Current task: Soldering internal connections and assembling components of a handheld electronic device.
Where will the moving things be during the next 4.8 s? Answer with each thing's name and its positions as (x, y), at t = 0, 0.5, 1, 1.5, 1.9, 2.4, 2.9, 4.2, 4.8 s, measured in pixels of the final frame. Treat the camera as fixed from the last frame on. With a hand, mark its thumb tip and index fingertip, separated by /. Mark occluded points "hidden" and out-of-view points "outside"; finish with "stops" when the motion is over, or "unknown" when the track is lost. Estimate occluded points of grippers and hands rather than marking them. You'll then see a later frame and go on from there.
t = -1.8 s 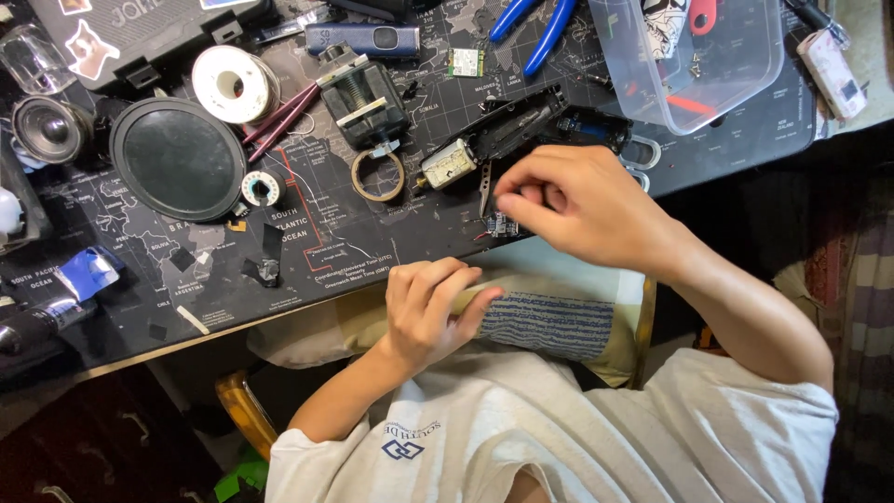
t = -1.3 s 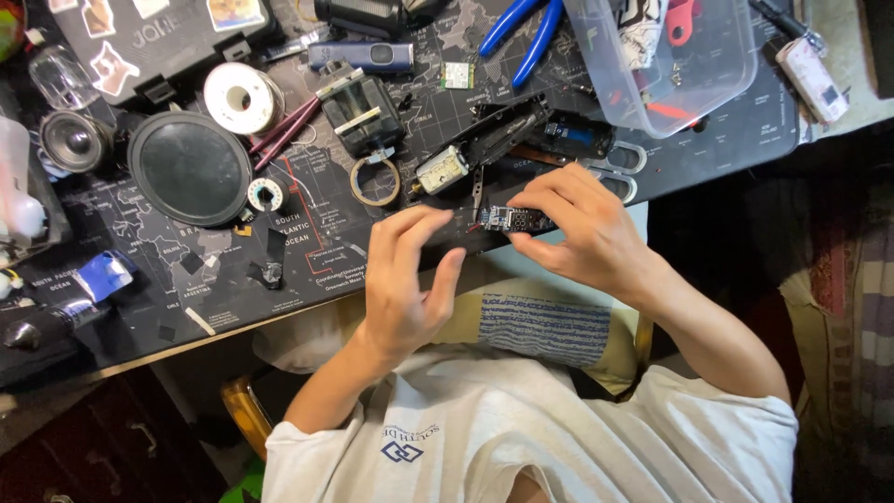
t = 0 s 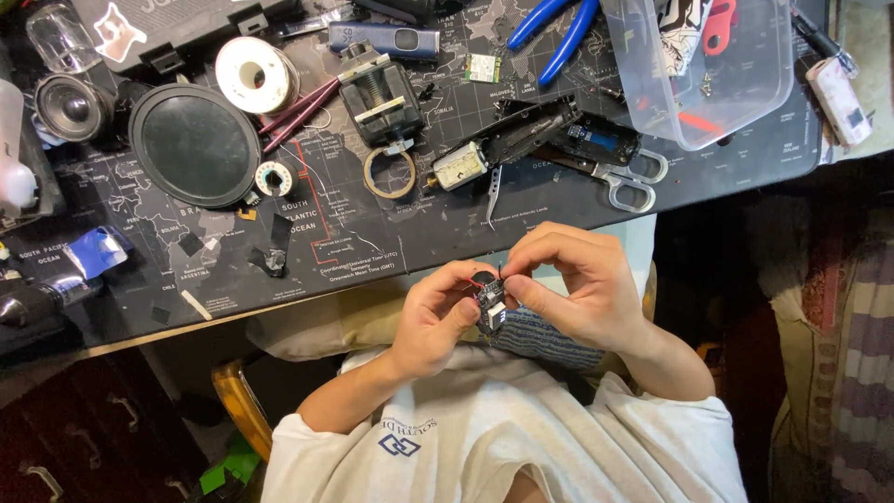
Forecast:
left hand: (483, 302)/(502, 282) (471, 297)/(499, 281) (473, 295)/(497, 282) (473, 296)/(497, 281) (474, 301)/(498, 284) (473, 302)/(497, 289) (479, 305)/(501, 295) (475, 314)/(501, 307) (475, 312)/(497, 271)
right hand: (507, 278)/(505, 276) (512, 278)/(516, 278) (519, 278)/(507, 287) (519, 280)/(508, 289) (516, 283)/(506, 294) (512, 286)/(504, 286) (507, 296)/(506, 289) (511, 300)/(505, 299) (515, 292)/(502, 286)

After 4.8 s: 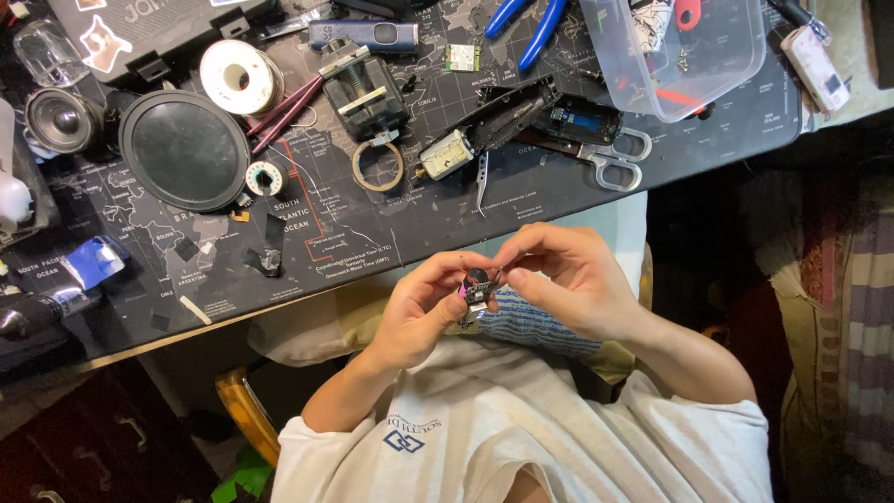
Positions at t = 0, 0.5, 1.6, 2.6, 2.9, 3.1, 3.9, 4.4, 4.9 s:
pink battery with circuit board: (475, 295) (476, 296) (479, 298) (482, 300) (483, 304) (484, 306) (482, 319) (484, 339) (491, 339)
left hand: (468, 298)/(488, 257) (467, 300)/(485, 260) (480, 307)/(494, 271) (487, 312)/(494, 273) (487, 315)/(495, 277) (488, 319)/(497, 281) (482, 324)/(499, 288) (482, 338)/(500, 300) (488, 336)/(501, 299)
right hand: (506, 275)/(493, 270) (496, 287)/(505, 289) (498, 293)/(502, 293) (508, 297)/(505, 297) (507, 300)/(504, 299) (509, 304)/(506, 303) (507, 314)/(504, 313) (509, 340)/(507, 339) (516, 338)/(516, 341)

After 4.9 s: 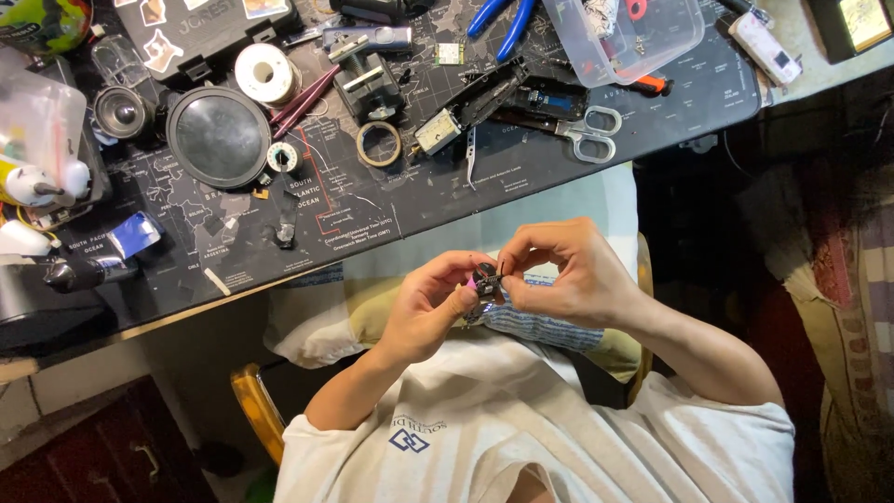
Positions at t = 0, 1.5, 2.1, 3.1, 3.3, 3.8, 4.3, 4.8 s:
pink battery with circuit board: (482, 288) (462, 228) (464, 224) (453, 252) (451, 260) (462, 263) stops
left hand: (480, 286)/(492, 256) (459, 223)/(475, 207) (463, 225)/(476, 205) (458, 264)/(465, 228) (463, 276)/(461, 238) (479, 272)/(482, 268) (481, 277)/(463, 244) (471, 273)/(465, 252)
right hand: (504, 283)/(503, 282) (482, 212)/(477, 207) (483, 214)/(478, 208) (482, 245)/(471, 238) (477, 270)/(469, 241) (473, 283)/(480, 251) stops

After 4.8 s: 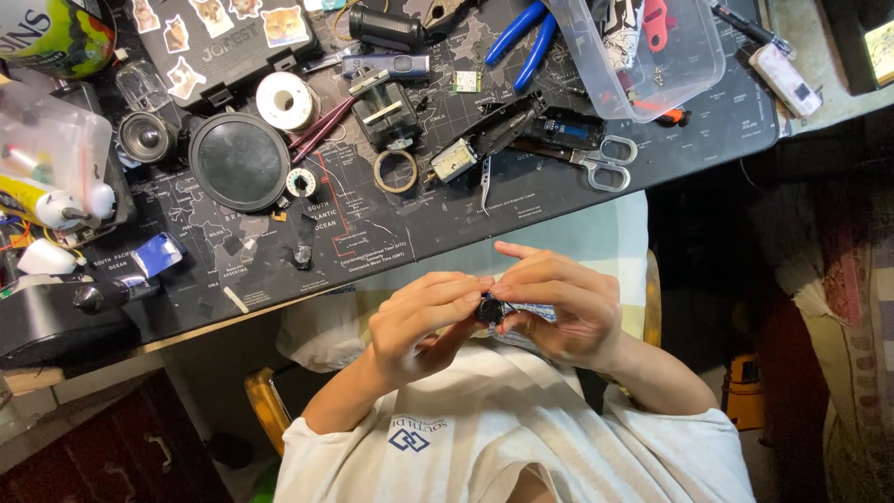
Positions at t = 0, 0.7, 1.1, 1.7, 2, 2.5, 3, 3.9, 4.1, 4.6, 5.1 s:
pink battery with circuit board: (486, 309) (490, 266) (497, 268) (497, 286) (470, 254) (448, 242) (448, 251) (450, 261) (448, 263) (430, 260) (403, 251)
left hand: (490, 318)/(485, 299) (495, 290)/(476, 243) (500, 285)/(496, 268) (503, 299)/(506, 285) (480, 279)/(470, 229) (432, 262)/(433, 218) (451, 275)/(447, 226) (437, 250)/(453, 234) (439, 253)/(450, 233) (442, 248)/(438, 215) (417, 266)/(409, 229)
right hand: (494, 322)/(496, 297) (521, 265)/(515, 237) (518, 262)/(515, 230) (519, 280)/(520, 252) (496, 250)/(497, 223) (514, 218)/(493, 197) (483, 246)/(447, 216) (440, 226)/(431, 232) (430, 233)/(425, 239) (408, 241)/(407, 247) (550, 118)/(522, 119)

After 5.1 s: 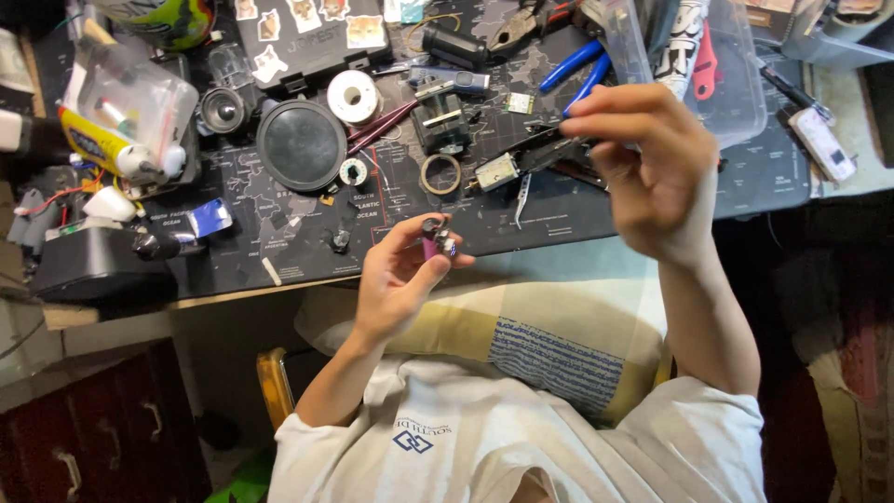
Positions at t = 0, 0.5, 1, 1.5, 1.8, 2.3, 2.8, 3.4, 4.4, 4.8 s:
pink battery with circuit board: (436, 243) (412, 212) (380, 137) (399, 88) (419, 84) (348, 52) (297, 8) (351, 49) (312, 54) (346, 61)
black housing half with silver motor: (528, 155) (528, 155) (568, 116) outside outside outside (491, 160) (484, 176) stops
glossy black housing cover: (584, 152) (584, 152) (584, 152) (584, 152) (584, 152) (584, 152) (584, 152) (543, 138) (378, 29) (397, 41)
left hand: (447, 259)/(444, 224) (430, 225)/(423, 179) (409, 155)/(399, 96) (419, 101)/(407, 39) (434, 94)/(421, 34) (376, 67)/(344, 7) (324, 29)/outside (380, 81)/(352, 5) (353, 73)/(295, 6) (374, 68)/(338, 36)
right hand: (599, 132)/(572, 131) (533, 173)/(515, 117) (541, 143)/(564, 84) outside outside outside (497, 137)/(482, 108) (557, 161)/(565, 104) (394, 57)/outside (383, 78)/outside

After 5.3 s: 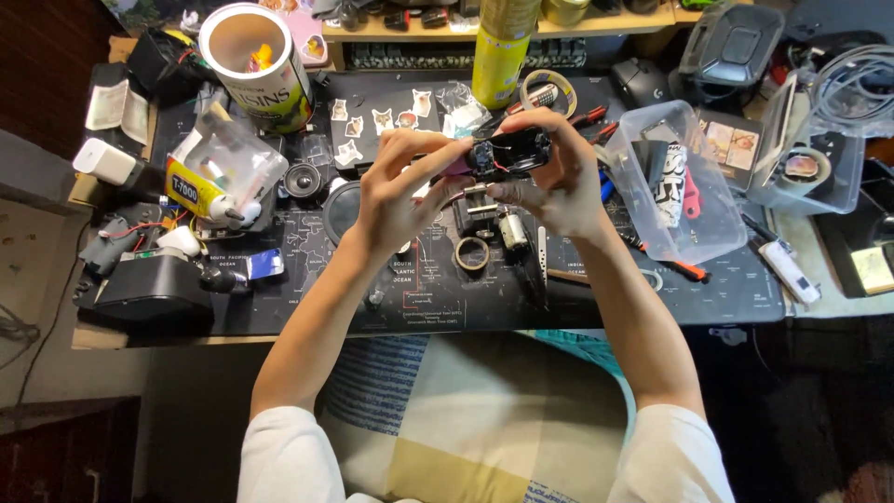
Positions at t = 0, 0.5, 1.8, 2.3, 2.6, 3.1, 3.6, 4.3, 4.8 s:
pink battery with circuit board: (468, 161) (472, 168) (471, 165) (470, 181) (477, 186) (482, 178) (492, 172) (490, 180) (496, 181)
glossy black housing cover: (508, 152) (511, 155) (512, 151) (506, 152) (500, 156) (482, 136) stops
left hand: (468, 171)/(466, 145) (472, 186)/(473, 152) (464, 176)/(467, 161) (475, 196)/(475, 137) (478, 196)/(487, 156) (483, 188)/(471, 142) (470, 184)/(465, 151) (468, 184)/(460, 161) (479, 180)/(469, 158)
right hand: (487, 185)/(508, 128) (492, 189)/(509, 131) (502, 179)/(526, 125) (501, 190)/(517, 113) (500, 193)/(530, 97) (477, 195)/(503, 157) (485, 181)/(503, 154) stops

